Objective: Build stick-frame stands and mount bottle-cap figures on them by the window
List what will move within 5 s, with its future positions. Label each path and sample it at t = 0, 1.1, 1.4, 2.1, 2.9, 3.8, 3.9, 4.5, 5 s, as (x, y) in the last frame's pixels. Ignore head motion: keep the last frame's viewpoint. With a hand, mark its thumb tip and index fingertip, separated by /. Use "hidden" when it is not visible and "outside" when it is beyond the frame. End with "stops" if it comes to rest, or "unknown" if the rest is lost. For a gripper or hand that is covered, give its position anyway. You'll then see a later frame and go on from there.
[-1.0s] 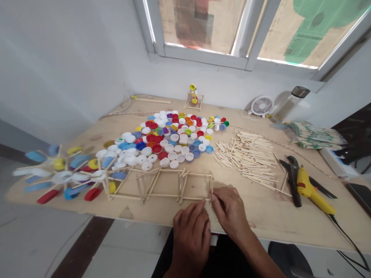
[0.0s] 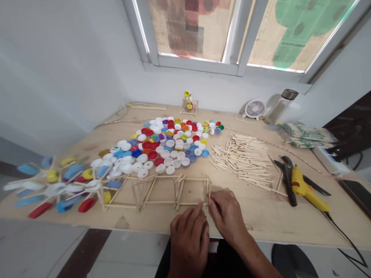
right hand: (211, 200)/(208, 205) (210, 200)/(206, 201) (210, 200)/(207, 202) (215, 199)/(209, 198) (214, 199)/(209, 199) (213, 201)/(209, 203) (214, 201)/(209, 202) (218, 203)/(212, 203) (218, 203)/(212, 203)

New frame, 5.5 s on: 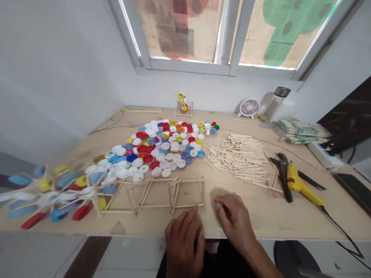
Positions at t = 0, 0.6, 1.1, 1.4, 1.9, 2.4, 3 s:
left hand: (198, 231)/(203, 223) (192, 248)/(200, 240) (186, 248)/(196, 241) unknown
right hand: (219, 206)/(213, 203) (221, 208)/(215, 206) (229, 208)/(225, 204) (232, 205)/(228, 204) stops

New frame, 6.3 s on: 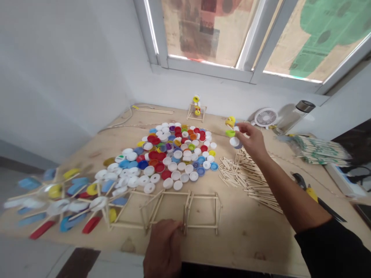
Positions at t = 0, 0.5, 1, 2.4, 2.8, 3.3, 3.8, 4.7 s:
small multicolored bottle-cap wheel: (234, 132) (254, 232) (244, 243) (233, 239) (237, 239) (237, 242) (237, 241) (241, 257)
thin wooden stick: (290, 216) (290, 216) (290, 216) hidden (293, 231) (271, 242) (263, 246) (254, 255)
right hand: (235, 132)/(235, 126) (260, 233)/(254, 214) (254, 252)/(254, 232) (287, 212)/(286, 216) (301, 231)/(301, 233) (269, 246)/(272, 247) (262, 249)/(258, 250) (253, 259)/(249, 255)

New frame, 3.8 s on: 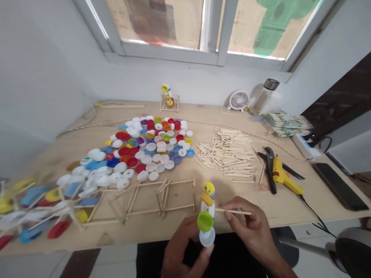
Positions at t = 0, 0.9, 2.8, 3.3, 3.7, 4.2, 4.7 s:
small multicolored bottle-cap wheel: (208, 212) (207, 224) (189, 235) (188, 211) (180, 190) (177, 190) (176, 190)
thin wooden stick: (231, 212) (219, 220) (190, 235) (188, 208) (180, 188) (176, 188) (175, 188)
left hand: (206, 245)/(208, 228) (192, 232)/(196, 229) (164, 242)/(164, 242) (155, 225)/(155, 215) (159, 220)/(157, 207) (161, 218)/(157, 202) (159, 216)/(158, 201)
right hand: (226, 213)/(222, 215) (216, 223)/(215, 221) (198, 239)/(195, 241) (203, 211)/(196, 211) (195, 190)/(189, 188) (193, 188)/(186, 188) (192, 188)/(185, 188)

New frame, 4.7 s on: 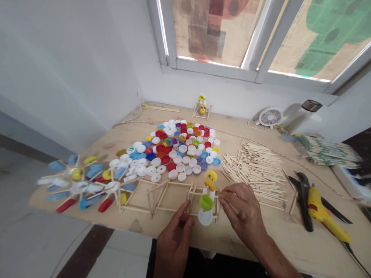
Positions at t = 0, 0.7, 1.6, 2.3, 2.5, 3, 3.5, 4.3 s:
right hand: (224, 199)/(218, 197) (225, 199)/(219, 198) (223, 198)/(218, 198) (225, 202)/(222, 194) (224, 201)/(222, 195) (225, 200)/(222, 195) (226, 200)/(226, 193) (226, 201)/(223, 195)

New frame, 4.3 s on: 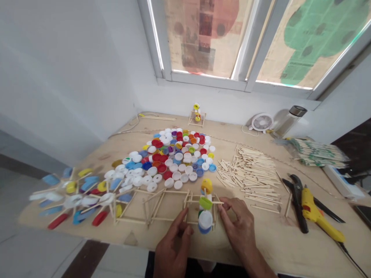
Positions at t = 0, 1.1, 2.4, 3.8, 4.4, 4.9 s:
small multicolored bottle-cap wheel: (206, 204) (205, 205) (232, 177) (217, 113) (213, 113) (213, 114)
wooden stick-frame stand: (200, 211) (201, 211) (226, 195) (216, 124) (212, 121) (211, 121)
thin wooden stick: (205, 202) (205, 201) (233, 174) (219, 113) (215, 113) (214, 114)
left hand: (190, 225)/(186, 209) (190, 203)/(195, 201) (219, 173)/(218, 178) (211, 110)/(212, 113) (209, 111)/(209, 114) (209, 111)/(208, 115)
right hand: (222, 206)/(218, 201) (221, 205)/(217, 201) (249, 179)/(245, 175) (225, 114)/(223, 115) (220, 115)/(219, 115) (219, 115)/(219, 116)

